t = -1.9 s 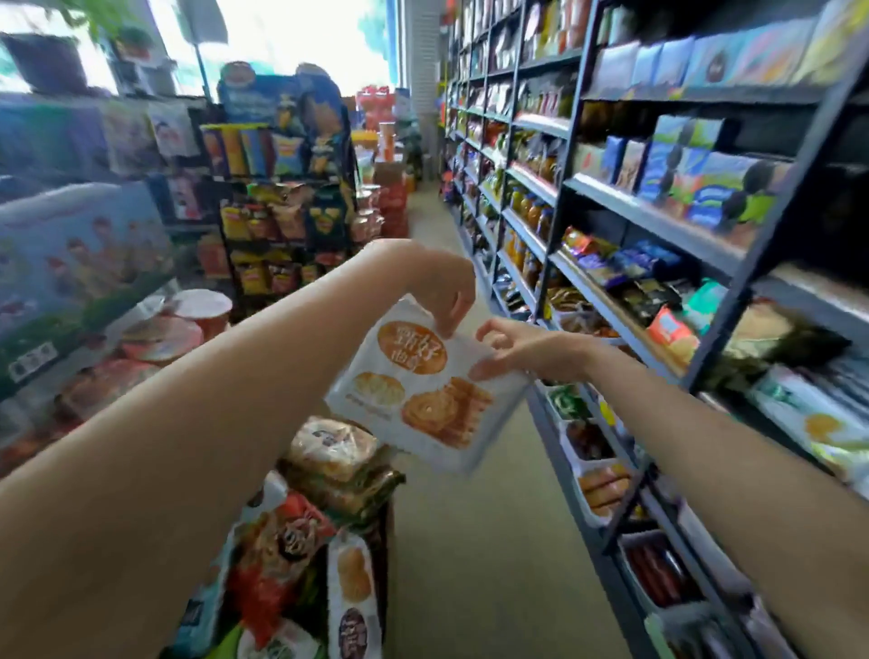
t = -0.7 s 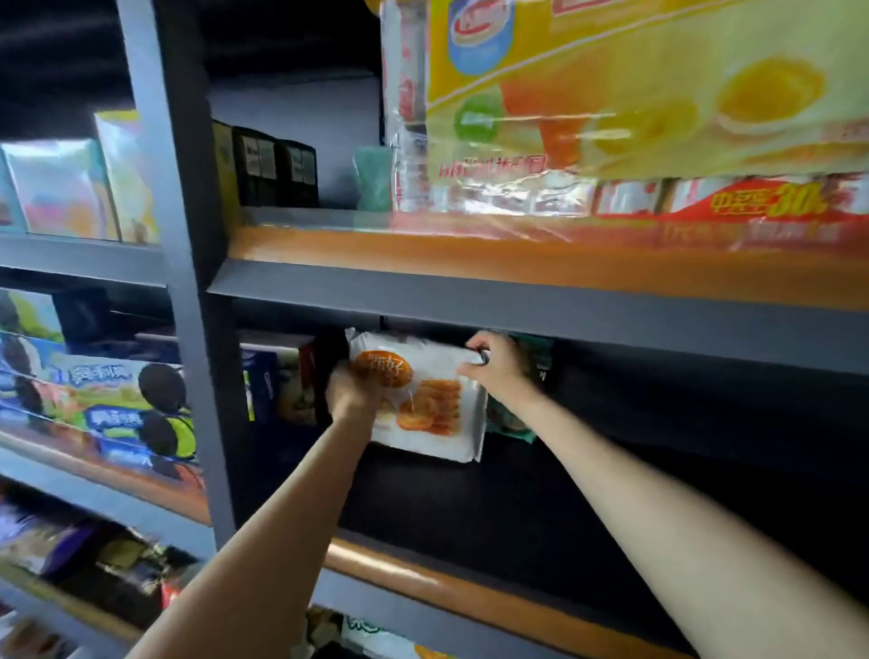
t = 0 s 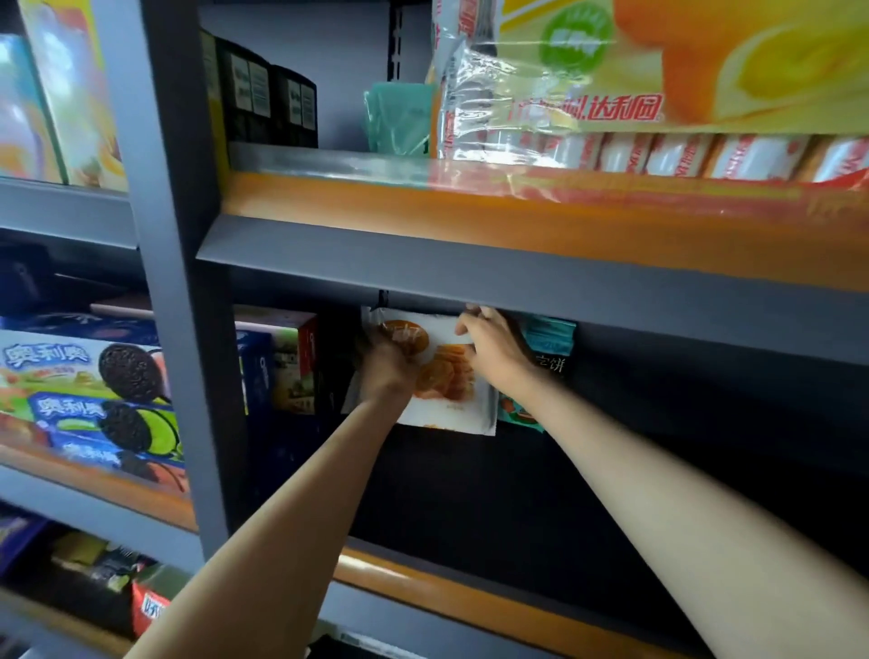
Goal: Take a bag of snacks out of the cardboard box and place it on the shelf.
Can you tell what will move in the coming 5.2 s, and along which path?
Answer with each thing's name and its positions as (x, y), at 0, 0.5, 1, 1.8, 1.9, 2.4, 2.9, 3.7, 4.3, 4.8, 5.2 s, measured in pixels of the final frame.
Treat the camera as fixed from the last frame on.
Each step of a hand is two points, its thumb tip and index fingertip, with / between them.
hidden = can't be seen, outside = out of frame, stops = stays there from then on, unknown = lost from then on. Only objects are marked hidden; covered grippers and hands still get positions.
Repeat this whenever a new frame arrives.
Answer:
white cookie bag with orange label: (428, 372) (416, 367) (430, 370) (439, 320) stops
white cookie bag with brown label: hidden hidden hidden hidden hidden hidden hidden hidden hidden outside (405, 445)
left hand: (421, 355)/(364, 321) (404, 418)/(373, 405) (438, 427)/(424, 394) (404, 417)/(387, 398) (339, 494)/(314, 468) unknown
right hand: (472, 342)/(459, 330) (463, 389)/(471, 314) (502, 374)/(469, 307) (463, 453)/(467, 463) (427, 526)/(422, 534) unknown

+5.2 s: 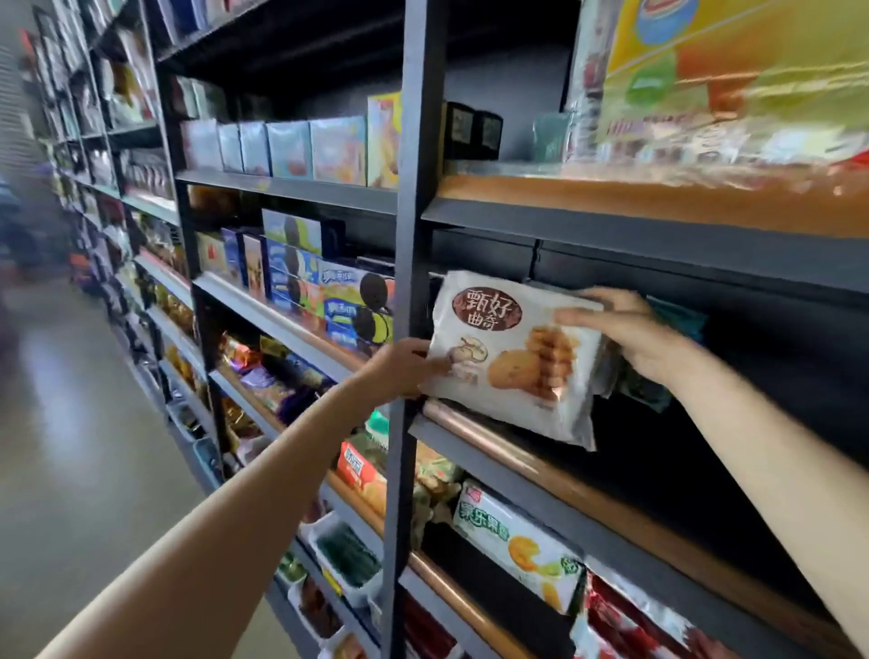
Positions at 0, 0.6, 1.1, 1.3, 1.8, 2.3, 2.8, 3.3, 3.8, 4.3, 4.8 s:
white cookie bag with brown label: (516, 356) (536, 339) (545, 346) (559, 352) stops
left hand: (450, 361)/(447, 371) (517, 365)/(527, 361) (536, 354)/(531, 351) (512, 371)/(517, 352) outside unknown
right hand: (546, 315)/(557, 299) (560, 314)/(576, 308) (589, 313)/(594, 313) (569, 310)/(565, 314) outside unknown

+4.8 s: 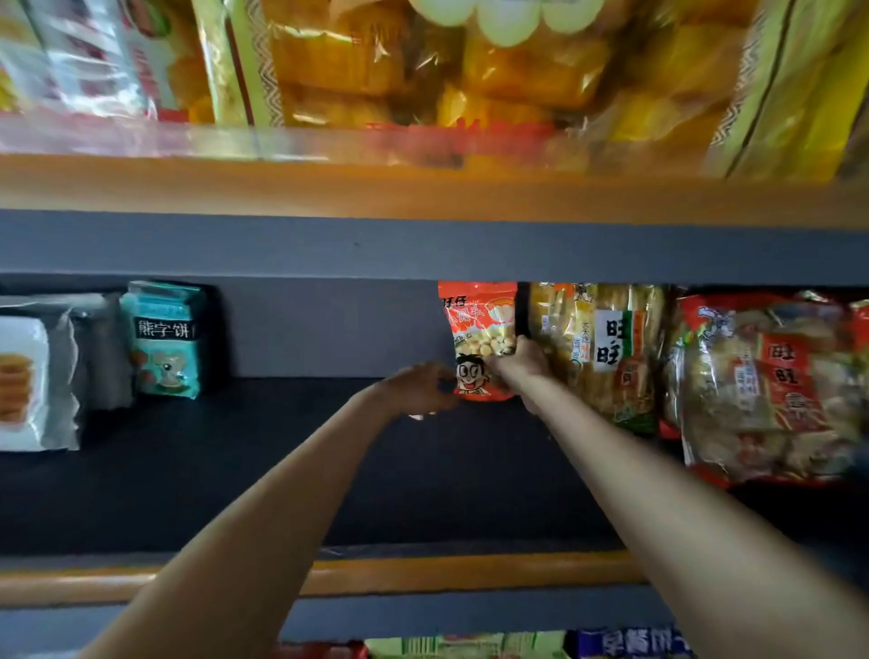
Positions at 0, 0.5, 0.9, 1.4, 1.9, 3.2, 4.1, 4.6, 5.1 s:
green biscuit ring bag: hidden hidden hidden hidden hidden hidden (136, 410) (255, 366) (313, 361)
left hand: (451, 399)/(458, 389) (474, 401)/(479, 383) (388, 377)/(395, 359) unknown
right hand: (483, 355)/(500, 347) (487, 361)/(508, 329) (434, 376)/(432, 351) unknown

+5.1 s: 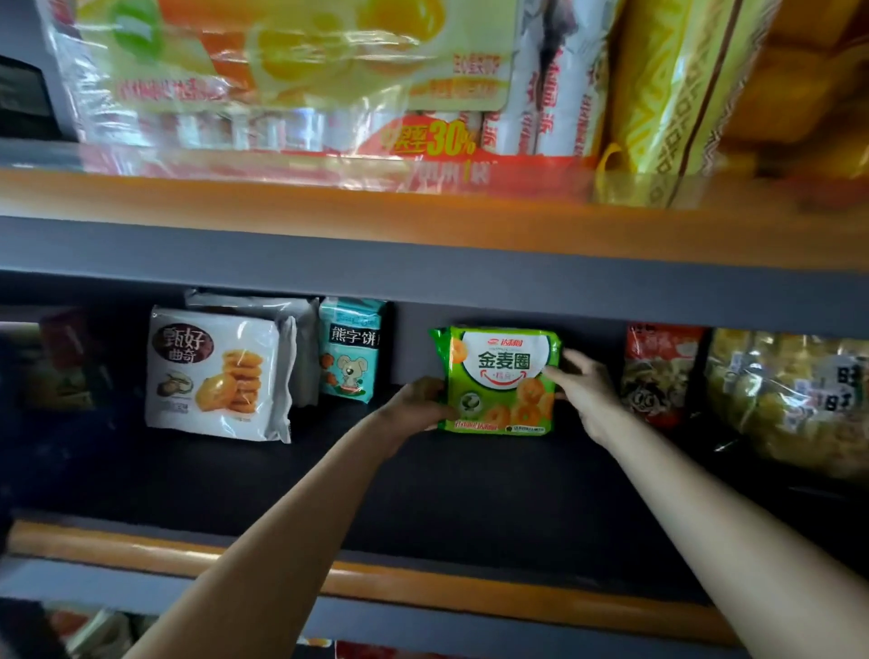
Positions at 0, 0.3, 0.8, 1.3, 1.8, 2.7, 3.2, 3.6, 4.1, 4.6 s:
green biscuit ring bag: (497, 380) (547, 377) (560, 379) stops
white cookie bag with brown label: hidden hidden hidden hidden hidden hidden hidden hidden (400, 521) (231, 393)
left hand: (458, 417)/(457, 396) (518, 418)/(520, 394) (534, 421)/(525, 392) (394, 584)/(368, 540) unknown
right hand: (537, 370)/(548, 350) (602, 384)/(604, 360) (609, 392)/(610, 366) (502, 499)/(476, 477) unknown

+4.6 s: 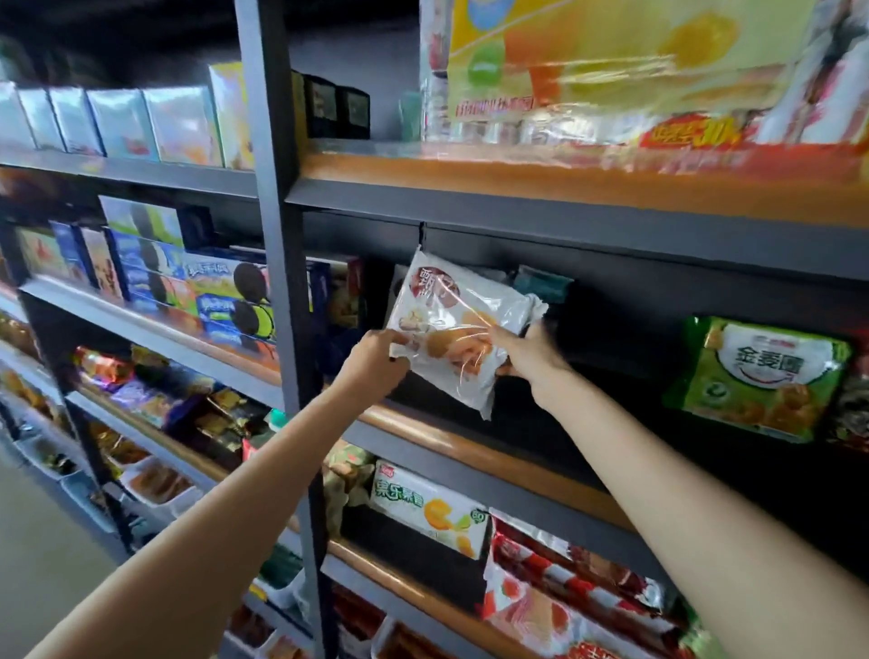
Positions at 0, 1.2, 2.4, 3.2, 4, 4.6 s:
white cookie bag with brown label: (459, 330) hidden hidden (436, 340) stops
green biscuit ring bag: hidden hidden hidden outside (801, 414) (735, 393)
right hand: (485, 321)/(507, 312) outside unknown

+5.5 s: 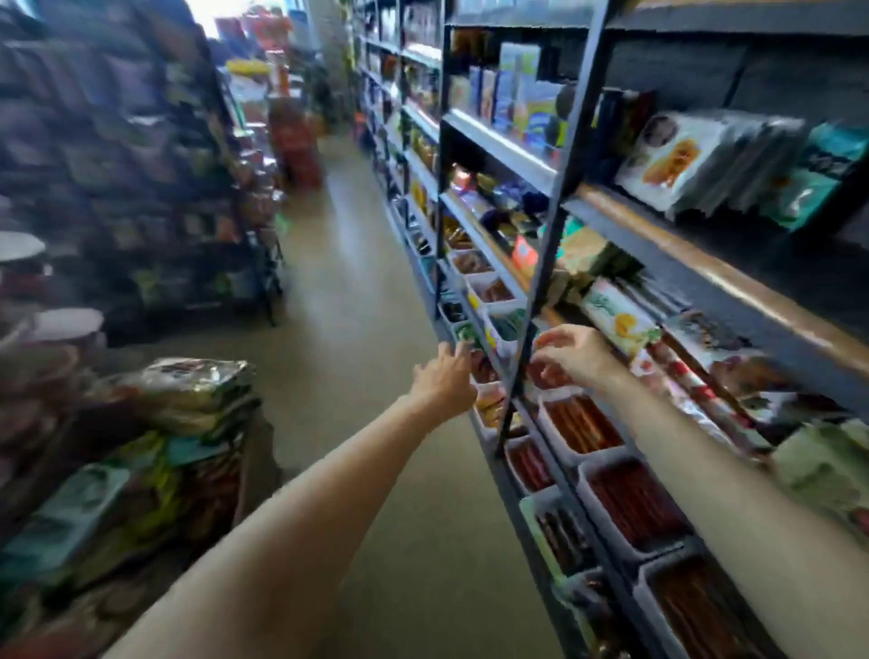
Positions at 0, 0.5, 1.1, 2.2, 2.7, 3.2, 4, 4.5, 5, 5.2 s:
red snack bag with cartoon face: outside outside (37, 617) (676, 332) outside outside outside hidden hidden hidden
left hand: (468, 378)/(463, 346) (105, 588)/(107, 572) (35, 618)/(35, 597) (657, 225)/(662, 243) outside outside outside (221, 441)/(220, 446) (22, 587)/(10, 591) (62, 613)/(59, 617)
right hand: (539, 359)/(537, 351) (205, 534)/(211, 527) (111, 632)/(98, 584) (673, 340)/(680, 339) outside outside outside (326, 431)/(316, 436) (126, 550)/(130, 553) outside/(118, 651)

